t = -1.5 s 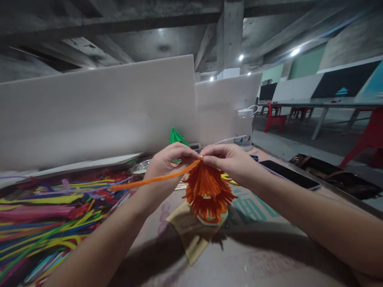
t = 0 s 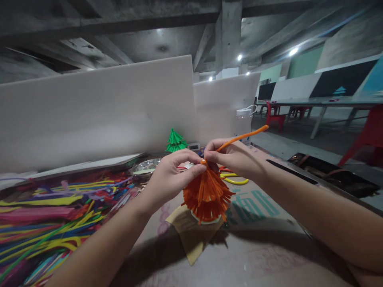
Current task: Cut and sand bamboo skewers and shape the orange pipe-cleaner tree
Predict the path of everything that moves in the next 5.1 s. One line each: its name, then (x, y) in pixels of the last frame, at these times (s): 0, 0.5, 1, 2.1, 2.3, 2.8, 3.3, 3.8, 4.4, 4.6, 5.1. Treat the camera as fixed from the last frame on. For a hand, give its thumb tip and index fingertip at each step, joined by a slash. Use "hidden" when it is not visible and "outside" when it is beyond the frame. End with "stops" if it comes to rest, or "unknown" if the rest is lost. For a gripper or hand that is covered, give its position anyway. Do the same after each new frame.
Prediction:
orange pipe-cleaner tree: (207, 195) (209, 197) (207, 196) (201, 198) (195, 199) (194, 201) (196, 196) (195, 197) (192, 199) (195, 200) (194, 205)
orange pipe cleaner: (238, 138) (218, 139) hidden hidden (181, 188) (177, 190) (202, 139) (195, 169) (224, 135) (220, 137) (212, 144)
left hand: (206, 166)/(205, 169) (207, 170)/(210, 159) (204, 169)/(198, 169) (201, 171)/(202, 179) (193, 161)/(201, 164) (205, 162)/(204, 166) (203, 163)/(202, 164) (200, 159)/(203, 159) (201, 161)/(197, 166) (201, 164)/(199, 167) (202, 168)/(205, 165)
right hand: (200, 157)/(208, 161) (201, 152)/(202, 161) (197, 158)/(201, 166) (197, 164)/(197, 164) (198, 162)/(196, 163) (202, 173)/(196, 175) (209, 156)/(209, 162) (205, 165)/(203, 173) (205, 155)/(205, 157) (200, 157)/(202, 157) (194, 166)/(201, 161)

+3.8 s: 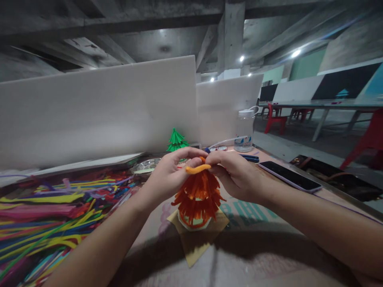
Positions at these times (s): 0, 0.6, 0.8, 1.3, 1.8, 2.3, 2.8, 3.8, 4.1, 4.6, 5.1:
orange pipe-cleaner tree: (197, 198) (195, 199) (197, 200) (197, 205) (194, 203) (197, 203) (195, 202) (193, 207) (191, 200) (176, 184) (178, 184)
orange pipe cleaner: (198, 169) (227, 136) (223, 137) (216, 144) (201, 151) (185, 157) (169, 163) (238, 166) (216, 146) (196, 143) (199, 139)
left hand: (204, 159)/(206, 159) (204, 161)/(200, 166) (204, 165)/(202, 168) (205, 168)/(208, 165) (203, 165)/(191, 171) (202, 165)/(195, 177) (199, 157)/(194, 163) (208, 164)/(206, 163) (201, 155)/(201, 161) (182, 141)/(182, 146) (183, 141)/(182, 145)
right hand: (209, 165)/(206, 173) (208, 155)/(207, 157) (203, 157)/(205, 157) (197, 166)/(204, 161) (202, 163)/(198, 168) (199, 170)/(197, 173) (199, 166)/(198, 168) (205, 163)/(208, 165) (210, 144)/(213, 150) (222, 154)/(224, 167) unknown

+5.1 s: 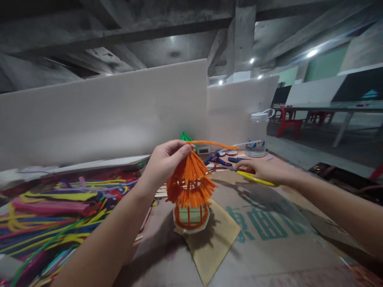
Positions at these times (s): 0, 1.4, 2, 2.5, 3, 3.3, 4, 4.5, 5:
orange pipe-cleaner tree: (190, 190) (210, 217) (206, 197) (205, 205) (209, 208) (208, 208) (209, 208) (208, 208) (207, 211)
orange pipe cleaner: (212, 143) (248, 155) hidden hidden hidden hidden hidden hidden hidden
red and yellow scissors: hidden (242, 186) (234, 174) (228, 184) stops
left hand: (196, 145)/(194, 150) (220, 165)/(217, 170) (208, 157)/(204, 159) (209, 162)/(211, 159) (208, 165)/(209, 167) (208, 165)/(208, 170) (210, 162)/(205, 168) (202, 165)/(203, 166) (204, 168)/(203, 168)

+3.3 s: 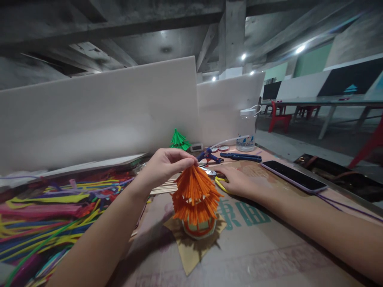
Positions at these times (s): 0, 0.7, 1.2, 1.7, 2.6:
left hand: (195, 160)/(196, 165) (197, 157)/(193, 163) (188, 161)/(191, 162) (190, 163)/(191, 163) (192, 200)/(190, 162)

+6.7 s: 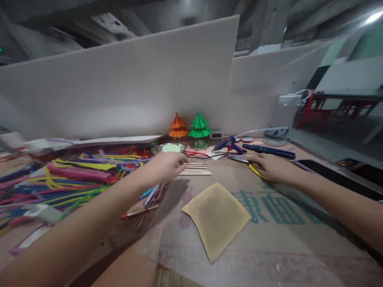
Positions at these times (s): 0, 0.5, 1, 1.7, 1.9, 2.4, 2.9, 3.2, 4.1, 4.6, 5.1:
tan sandpaper sheet: (216, 218) (234, 209) (222, 209) (228, 205) (229, 207) (229, 207) (234, 206) (227, 209) (227, 203) (225, 202) (233, 197)
bamboo skewer: hidden hidden hidden (218, 181) (219, 183) (199, 185) (246, 148) (235, 208) (242, 156) (231, 160) (220, 151)
left hand: (186, 167)/(187, 166) (218, 191)/(219, 181) (192, 171)/(192, 174) (216, 179)/(216, 187) (218, 180)/(217, 190) (217, 193)/(220, 195) (218, 203)/(224, 198) (214, 197)/(217, 194) (212, 189)/(210, 186) (196, 187)/(189, 184) (231, 232)/(233, 203)
right hand: (251, 165)/(241, 157) (250, 164)/(243, 160) (228, 204)/(220, 200) (234, 197)/(229, 193) (235, 195)/(230, 192) (232, 197)/(229, 197) (237, 167)/(238, 172) (251, 212)/(257, 225) (254, 181)/(253, 193) (241, 175)/(241, 182) (230, 160)/(227, 165)

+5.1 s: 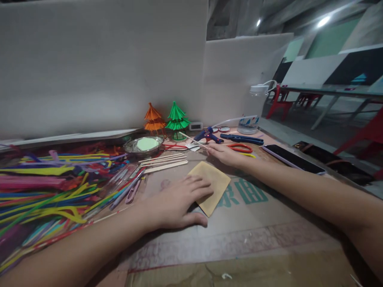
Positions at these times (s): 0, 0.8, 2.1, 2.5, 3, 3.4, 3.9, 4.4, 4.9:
tan sandpaper sheet: (209, 186) (179, 184) (201, 191) stops
bamboo skewer: (197, 143) (216, 178) (210, 165) (207, 167) (210, 166) (203, 166) (202, 167) (207, 164) (202, 169)
left hand: (206, 220)/(209, 192) (183, 203)/(177, 201) (197, 210)/(199, 194) (197, 211)/(199, 194) (198, 211)/(199, 195) (198, 211)/(199, 195) stops
right hand: (206, 150)/(205, 156) (230, 179)/(238, 192) (202, 189)/(204, 196) (201, 189)/(202, 195) (201, 189)/(201, 196) (199, 190)/(201, 198) (199, 192)/(201, 200) (199, 190)/(201, 198) (197, 194)/(201, 202)

